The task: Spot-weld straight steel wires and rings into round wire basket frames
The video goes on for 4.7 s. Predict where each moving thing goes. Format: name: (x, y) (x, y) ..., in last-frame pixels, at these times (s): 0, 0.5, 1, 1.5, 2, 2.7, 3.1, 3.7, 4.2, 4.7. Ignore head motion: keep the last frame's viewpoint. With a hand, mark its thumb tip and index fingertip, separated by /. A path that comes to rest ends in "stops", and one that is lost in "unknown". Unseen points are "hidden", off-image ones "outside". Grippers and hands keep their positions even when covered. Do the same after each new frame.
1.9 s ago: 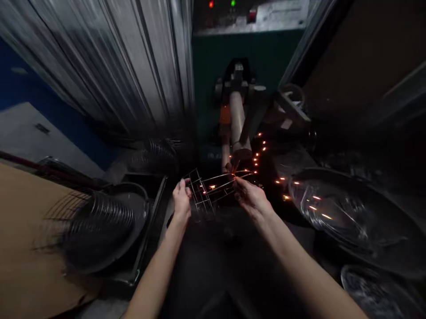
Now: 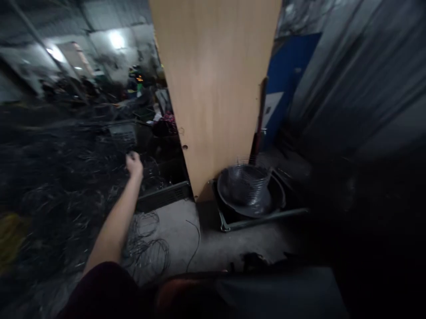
round wire basket frame: hidden (263, 169) outside outside outside outside outside outside outside outside
left hand: (147, 146)/(146, 145) (263, 165)/(260, 169) (403, 254)/(373, 255) outside outside/(388, 316) unknown

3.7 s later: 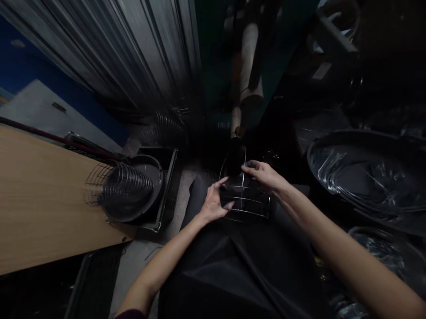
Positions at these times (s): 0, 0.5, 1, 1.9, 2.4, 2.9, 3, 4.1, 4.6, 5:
round wire basket frame: (245, 198) (239, 172) (238, 164) (236, 153) (238, 152) (232, 156) (232, 156) (232, 156) (235, 158) (230, 156)
curved steel handle wire: (244, 170) (245, 144) (245, 146) (248, 144) (241, 147) (241, 144) (241, 144) hidden hidden hidden
curved steel handle wire: hidden hidden hidden hidden hidden hidden hidden (285, 138) (248, 139) (239, 139)
left hand: (232, 207)/(224, 178) (232, 174)/(224, 148) (230, 165)/(220, 138) (229, 153)/(219, 121) (229, 149)/(225, 127) unknown
right hand: (237, 167)/(243, 169) (237, 135)/(244, 139) (238, 129)/(243, 133) (235, 120)/(246, 126) (235, 117)/(240, 122) (337, 173)/(341, 171) (337, 182)/(344, 180) (272, 149)/(267, 155) (248, 117)/(249, 120) (241, 112)/(246, 121)

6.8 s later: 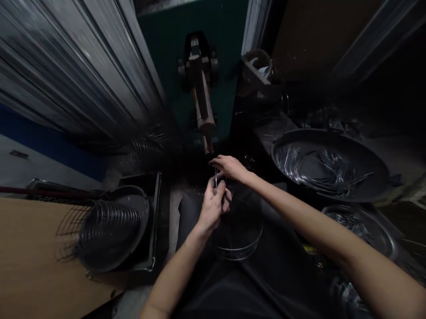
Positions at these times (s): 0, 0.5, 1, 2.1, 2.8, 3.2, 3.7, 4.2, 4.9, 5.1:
round wire basket frame: (236, 229) (231, 230) (228, 226) (215, 168) (215, 164) (214, 167) (211, 167) (217, 176) (227, 196) (234, 238)
curved steel handle wire: (217, 175) (227, 176) (226, 179) hidden hidden hidden hidden hidden hidden hidden
left hand: (224, 183)/(226, 176) (228, 183)/(234, 186) (223, 240)/(222, 210) (212, 173)/(200, 157) (210, 167)/(198, 149) (207, 169)/(191, 152) (202, 167)/(186, 151) (207, 183)/(198, 159) (213, 183)/(217, 191) (209, 182)/(213, 191)
right hand: (215, 166)/(209, 163) (229, 172)/(223, 162) (215, 199)/(219, 201) (208, 142)/(215, 144) (212, 134)/(219, 138) (207, 136)/(217, 138) (204, 138)/(210, 136) (219, 127)/(225, 129) (259, 172)/(248, 164) (254, 188)/(248, 189)

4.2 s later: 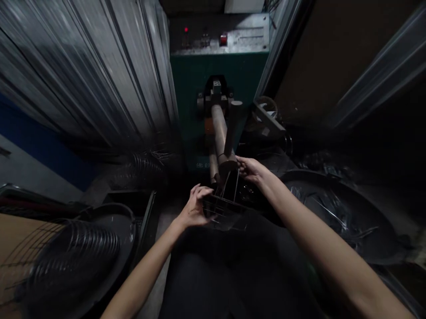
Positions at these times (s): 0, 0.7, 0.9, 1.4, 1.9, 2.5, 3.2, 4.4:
round wire basket frame: (225, 211) (246, 249) outside outside outside (239, 302) (249, 300) (237, 296)
left hand: (214, 219)/(209, 191) (233, 231)/(233, 238) (229, 229)/(228, 238) (219, 232)/(222, 224) (215, 222)/(222, 210) (212, 192)/(211, 190) (213, 189)/(211, 189) (209, 191)/(209, 193)
right hand: (233, 159)/(239, 162) (285, 224)/(269, 209) (283, 246)/(270, 242) (257, 237)/(252, 239) (249, 224)/(234, 210) (238, 194)/(228, 188) (235, 188)/(234, 191) (251, 206)/(251, 215)

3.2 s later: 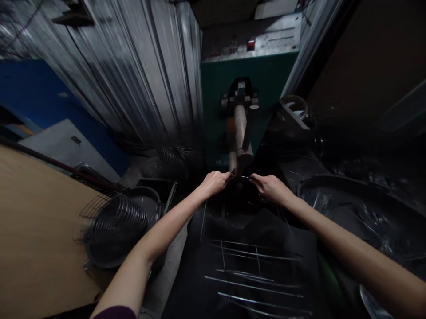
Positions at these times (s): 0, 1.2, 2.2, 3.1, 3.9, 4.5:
round wire basket frame: (253, 273) (242, 266) (226, 253) (222, 203) (217, 192) (217, 192)
short straight steel wire: hidden hidden hidden (296, 234) (240, 185) (242, 185)
left hand: (229, 179)/(228, 179) (225, 180)/(225, 182) (207, 235)/(205, 224) (203, 197)/(203, 193) (198, 186)/(202, 187) (198, 185)/(201, 184)
right hand: (250, 181)/(250, 183) (264, 196)/(263, 206) (359, 267)/(347, 253) (297, 233)/(298, 232) (241, 186)/(243, 188) (241, 186)/(247, 190)

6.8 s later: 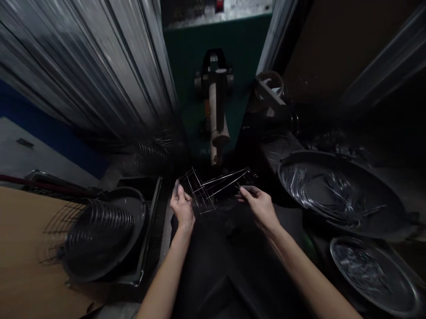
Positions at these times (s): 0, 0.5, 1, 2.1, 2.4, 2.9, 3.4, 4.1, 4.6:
round wire basket frame: (203, 190) (198, 186) (196, 186) (198, 184) (197, 183) (204, 205) (217, 208) (210, 194) (202, 195)
short straight steel wire: (238, 185) (224, 175) (221, 172) hidden hidden hidden hidden hidden hidden
left hand: (182, 185)/(178, 180) (177, 183)/(175, 178) (175, 179)/(175, 177) (175, 173)/(173, 170) (175, 171)/(172, 167) (210, 231)/(211, 216) (184, 199)/(197, 202) (186, 188)/(191, 187) (182, 189)/(186, 185)
right hand: (239, 187)/(241, 189) (225, 178)/(228, 179) (220, 174)/(225, 175) (229, 172)/(231, 175) (227, 180)/(226, 184) (219, 185)/(216, 188) (235, 240)/(224, 240) (349, 265)/(362, 272) (326, 228)/(326, 227)

